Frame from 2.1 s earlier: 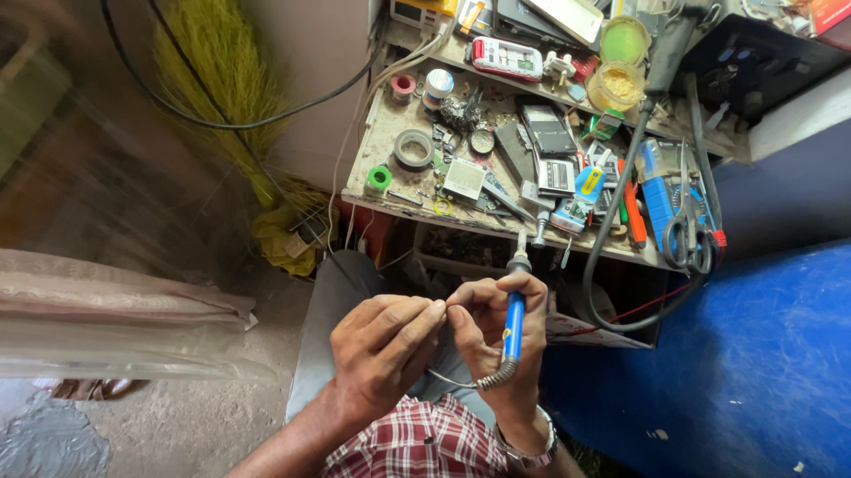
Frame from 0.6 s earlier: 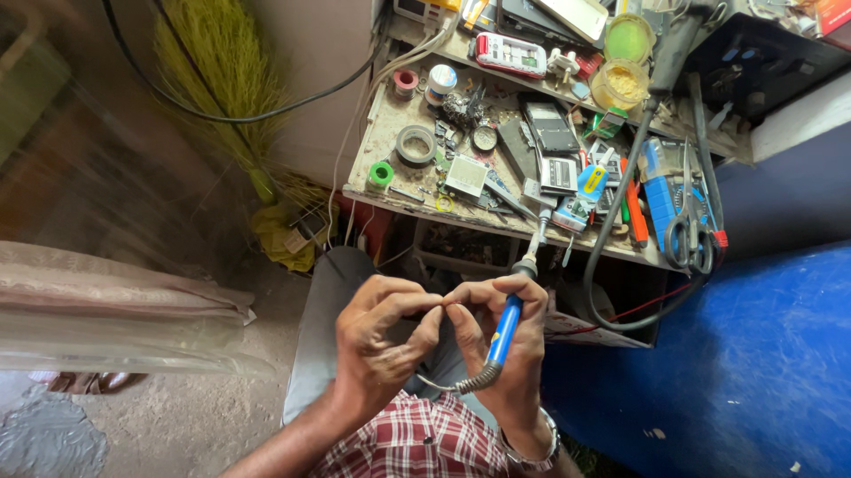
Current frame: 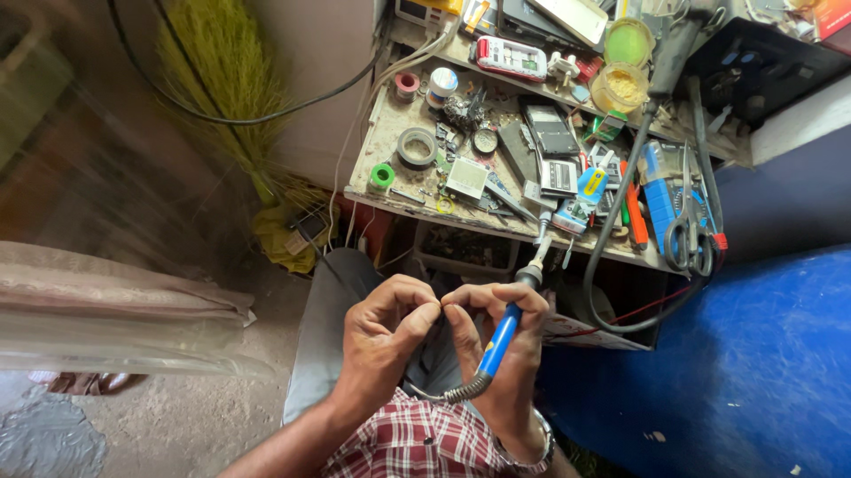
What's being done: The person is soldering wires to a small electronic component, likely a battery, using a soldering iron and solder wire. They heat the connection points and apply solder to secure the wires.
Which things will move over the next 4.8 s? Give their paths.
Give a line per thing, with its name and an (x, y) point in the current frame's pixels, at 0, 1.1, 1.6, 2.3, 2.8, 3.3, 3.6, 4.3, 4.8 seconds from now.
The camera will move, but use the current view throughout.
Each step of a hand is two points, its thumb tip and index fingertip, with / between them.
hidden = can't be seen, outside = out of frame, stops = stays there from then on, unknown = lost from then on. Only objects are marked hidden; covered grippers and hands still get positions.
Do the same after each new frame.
blue soldering iron: (511, 316) (510, 306) (499, 309) (492, 308) (497, 308) (501, 308) (501, 314) (525, 307) (531, 308)
thin red wire: (440, 304) (439, 305) (443, 309) (441, 309) (439, 304) (434, 295) (436, 275) (456, 300) (449, 304)
left hand: (430, 310)/(430, 313) (431, 310)/(428, 310) (436, 318)/(433, 316) (433, 313)/(431, 314) (423, 303)/(422, 307) (411, 282)/(421, 285) (417, 279)/(422, 281) (452, 326)/(451, 321) (424, 308)/(440, 335)
right hand: (450, 314)/(492, 290) (446, 313)/(491, 281) (449, 313)/(483, 283) (446, 314)/(474, 290) (449, 312)/(484, 285) (455, 311)/(488, 285) (449, 321)/(484, 300) (465, 307)/(507, 290) (470, 306)/(511, 289)

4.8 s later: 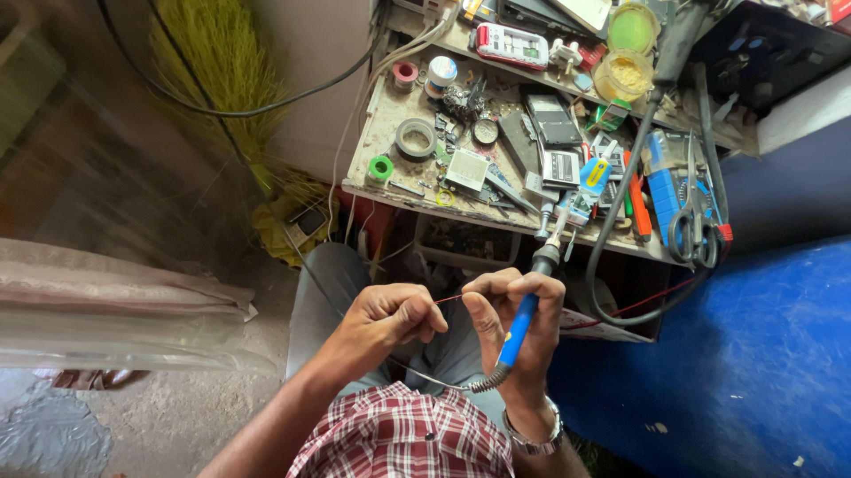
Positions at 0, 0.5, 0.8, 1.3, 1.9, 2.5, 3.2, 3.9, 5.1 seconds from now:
blue soldering iron: (529, 303) (531, 299) (535, 298) (542, 290) (560, 279) (526, 286) (482, 268) (473, 269) (468, 271)
thin red wire: (447, 299) (462, 285) (463, 287) (468, 280) (442, 233) (398, 202) (413, 197) (411, 195) (405, 198)
left hand: (422, 303)/(438, 329) (447, 312)/(456, 268) (457, 296)/(455, 285) (458, 290)/(455, 275) (432, 238)/(429, 232) (392, 209)/(388, 199) (406, 215)/(405, 197) (409, 209)/(405, 196) (395, 219)/(394, 201)
right hand: (468, 300)/(509, 283) (471, 293)/(512, 279) (471, 296)/(513, 278) (479, 287)/(522, 270) (515, 284)/(543, 260) (534, 288)/(533, 237) (461, 259)/(468, 240) (452, 264)/(455, 243) (447, 259)/(451, 246)

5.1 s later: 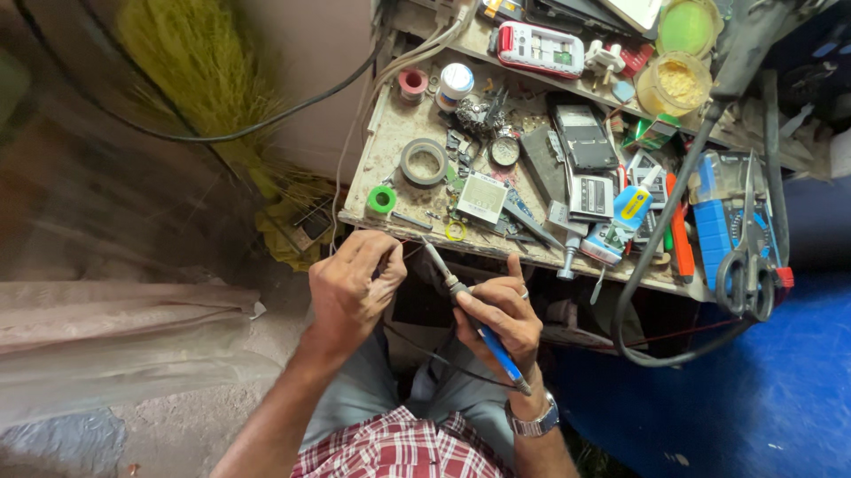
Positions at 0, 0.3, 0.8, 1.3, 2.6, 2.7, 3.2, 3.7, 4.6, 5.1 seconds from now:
blue soldering iron: (479, 323) (488, 329) (609, 303) (595, 212) (608, 293) (589, 297) (560, 291) (597, 210) (586, 173) (643, 244)
thin red wire: (407, 242) (402, 246) (439, 255) (439, 266) (518, 250) (525, 248) (543, 243) hidden hidden hidden
metal tweezers: (533, 226) (533, 226) (533, 226) (530, 204) (510, 236) (511, 236) (529, 222) (549, 164) (533, 152) (587, 210)
left hand: (396, 264)/(393, 248) (391, 253)/(388, 253) (426, 259)/(420, 259) (426, 269)/(421, 265) (502, 255)/(508, 256) (508, 250)/(517, 248) (531, 249)/(539, 244) (497, 192)/(488, 185) (495, 190)/(483, 178) (500, 203)/(492, 182)
right hand: (456, 305)/(460, 296) (466, 310)/(474, 295) (579, 263)/(600, 245) (577, 207)/(587, 182) (561, 272)/(601, 263) (543, 277)/(581, 262) (518, 276)/(555, 263) (573, 184)/(594, 177) (558, 161)/(578, 153) (609, 228)/(638, 226)

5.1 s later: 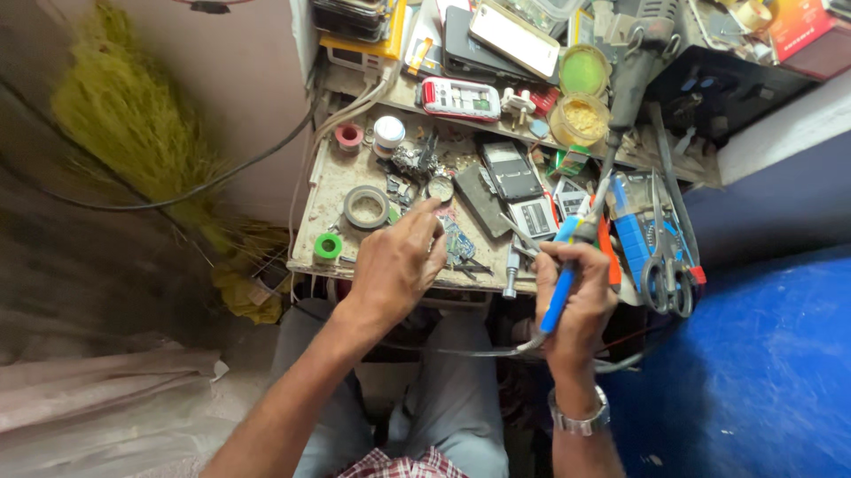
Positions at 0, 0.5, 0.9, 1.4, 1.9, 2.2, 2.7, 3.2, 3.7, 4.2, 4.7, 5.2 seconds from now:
blue soldering iron: (570, 266) (529, 272) (535, 282) (576, 241) (599, 306) (577, 293) (585, 307) (408, 239) (370, 195) (464, 291) (416, 278) (399, 278)
thin red wire: hidden hidden hidden hidden hidden hidden hidden (305, 273) (282, 279) (334, 265) (314, 270) (315, 267)
metal tweezers: (524, 239) (505, 243) (505, 248) (552, 207) (551, 224) stops
black tape roll: (366, 208) (366, 208) (366, 208) (366, 208) (366, 208) (366, 208) (366, 208) (366, 208) (355, 171) (365, 177) stops
left hand: (442, 241)/(433, 222) (460, 266)/(451, 255) (452, 269)/(442, 257) (461, 236)/(455, 233) (427, 240)/(422, 234) (448, 244)/(441, 236) (431, 254)/(424, 246) (299, 280)/(285, 279) (281, 289)/(266, 288) (331, 273)/(320, 268) (312, 276)/(299, 273) (315, 278)/(303, 272)
right hand: (541, 254)/(564, 249) (510, 262)/(524, 257) (513, 269)/(531, 262) (558, 236)/(574, 223) (609, 303)/(599, 256) (599, 290)/(568, 264) (603, 303)/(584, 281) (404, 243)/(380, 217) (371, 199)/(353, 188) (443, 270)/(437, 230) (401, 271)/(401, 246) (386, 276)/(382, 245)

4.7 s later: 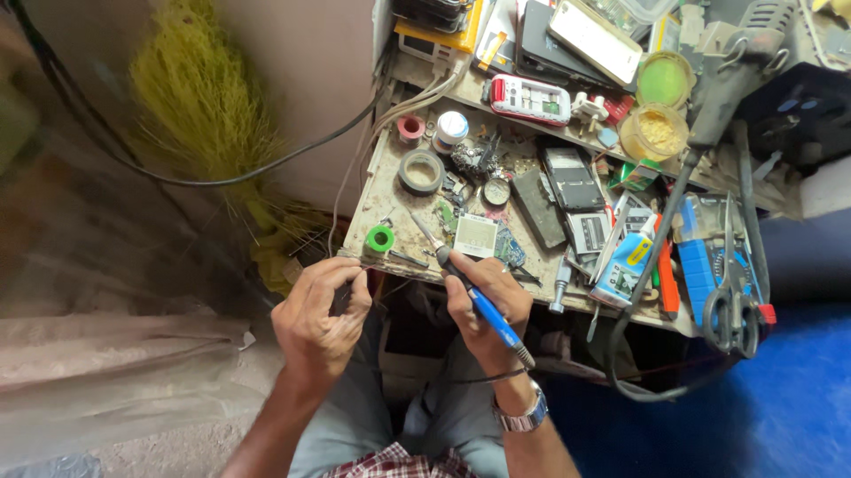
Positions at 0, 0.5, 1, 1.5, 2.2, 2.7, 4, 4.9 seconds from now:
blue soldering iron: (468, 285) (451, 284) (449, 286) (452, 286) (629, 328) (609, 311) (599, 306) (599, 307)
thin red wire: (367, 267) (368, 264) (365, 265) (368, 267) (538, 222) stops
left hand: (363, 273)/(353, 270) (366, 274)/(356, 268) (363, 275)/(353, 269) (366, 276)/(356, 270) (542, 238)/(535, 232) (539, 232)/(530, 227) (534, 230)/(525, 227) (532, 233)/(526, 230)
right hand: (453, 277)/(456, 251) (436, 280)/(437, 248) (434, 281)/(432, 251) (439, 276)/(436, 249) (626, 310)/(626, 289) (602, 294)/(602, 277) (588, 288)/(594, 273) (587, 288)/(592, 274)

